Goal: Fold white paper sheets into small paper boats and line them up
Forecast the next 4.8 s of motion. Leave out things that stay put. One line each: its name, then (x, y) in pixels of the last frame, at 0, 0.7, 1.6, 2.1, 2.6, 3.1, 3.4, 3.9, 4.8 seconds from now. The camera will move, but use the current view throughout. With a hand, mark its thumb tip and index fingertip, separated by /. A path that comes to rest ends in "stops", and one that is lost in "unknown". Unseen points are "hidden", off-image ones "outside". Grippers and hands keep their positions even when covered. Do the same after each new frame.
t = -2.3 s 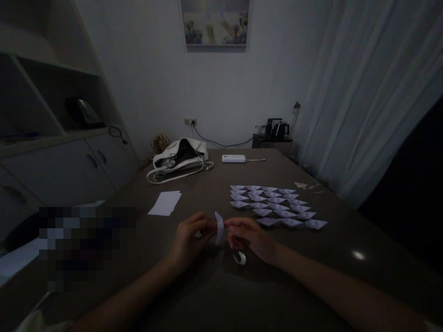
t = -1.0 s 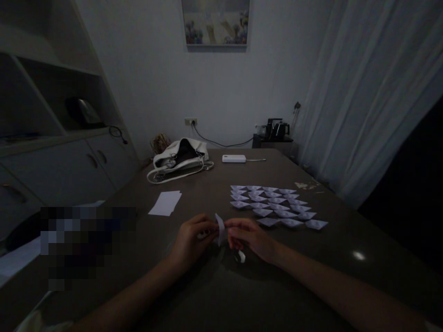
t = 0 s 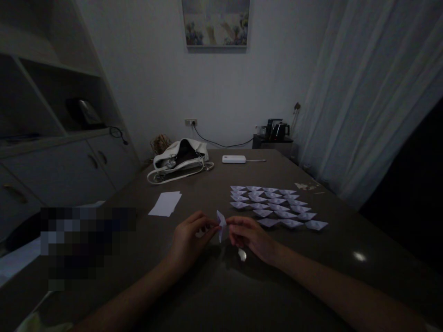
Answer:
left hand: (217, 228)/(218, 227) (218, 224)/(217, 227) (213, 231)/(216, 227) (213, 230)/(218, 226) (213, 229)/(217, 225) (214, 230)/(218, 228) (213, 231)/(218, 230) (216, 226)/(222, 223) (225, 237)/(224, 244)

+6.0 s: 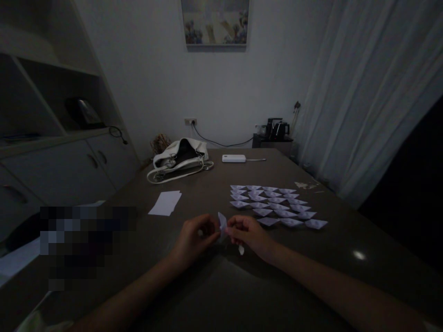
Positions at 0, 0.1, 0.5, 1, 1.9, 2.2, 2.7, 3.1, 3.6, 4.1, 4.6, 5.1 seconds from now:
left hand: (218, 233)/(216, 232) (216, 233)/(215, 233) (212, 229)/(220, 225) (211, 229)/(219, 225) (211, 228)/(219, 225) (210, 227)/(217, 226) (212, 228)/(218, 225) (212, 228)/(218, 225) (213, 228)/(217, 227) (211, 224)/(216, 222) (213, 226)/(217, 225) (217, 231)/(221, 225)
right hand: (224, 230)/(226, 231) (224, 229)/(226, 231) (225, 230)/(221, 229) (226, 231)/(218, 228) (226, 228)/(218, 228) (226, 230)/(216, 227) (226, 229)/(218, 228) (227, 227)/(220, 225) (226, 227)/(219, 227) (228, 230)/(216, 225) (226, 231)/(218, 229) (226, 228)/(224, 230)

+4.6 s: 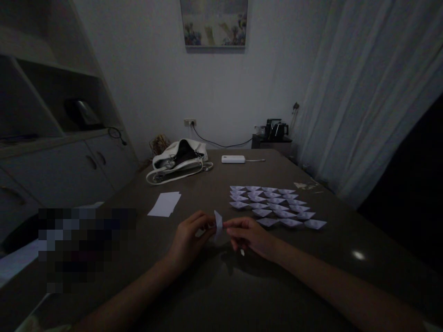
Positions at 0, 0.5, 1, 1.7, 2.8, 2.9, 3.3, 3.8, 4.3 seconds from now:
white paper boat: (218, 226) (222, 227) (221, 228) (222, 225) (225, 229) (225, 229) (225, 229) (224, 226) (226, 222)
left hand: (214, 227)/(217, 226) (217, 232)/(222, 226) (217, 230)/(220, 231) (223, 226)/(223, 230) (225, 228)/(223, 229) (225, 228)/(223, 229) (223, 226)/(223, 229) (216, 221)/(218, 223) (215, 227)/(218, 225)
right hand: (226, 231)/(219, 230) (226, 228)/(224, 231) (226, 230)/(222, 233) (227, 225)/(225, 226) (229, 220)/(232, 225) (229, 220)/(232, 225) (231, 219)/(235, 224) (233, 217)/(238, 223) (235, 215)/(238, 222)

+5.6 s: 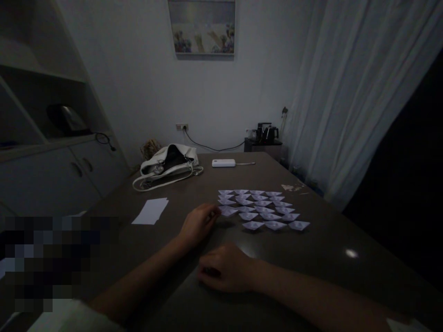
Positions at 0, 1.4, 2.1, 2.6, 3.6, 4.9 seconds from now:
left hand: (215, 216)/(219, 216) (215, 219)/(219, 217) (218, 218)/(219, 215) (207, 211)/(208, 210) (154, 217)/(145, 212) (148, 220)/(146, 213)

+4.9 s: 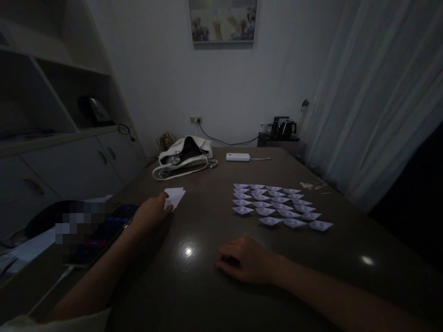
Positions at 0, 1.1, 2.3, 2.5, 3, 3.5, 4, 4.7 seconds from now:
left hand: (171, 206)/(168, 199) (165, 208)/(169, 207) (166, 208)/(169, 208) (164, 205)/(167, 207) (167, 206)/(169, 207) (168, 210)/(166, 209) (168, 205)/(169, 205) (174, 209)/(171, 210)

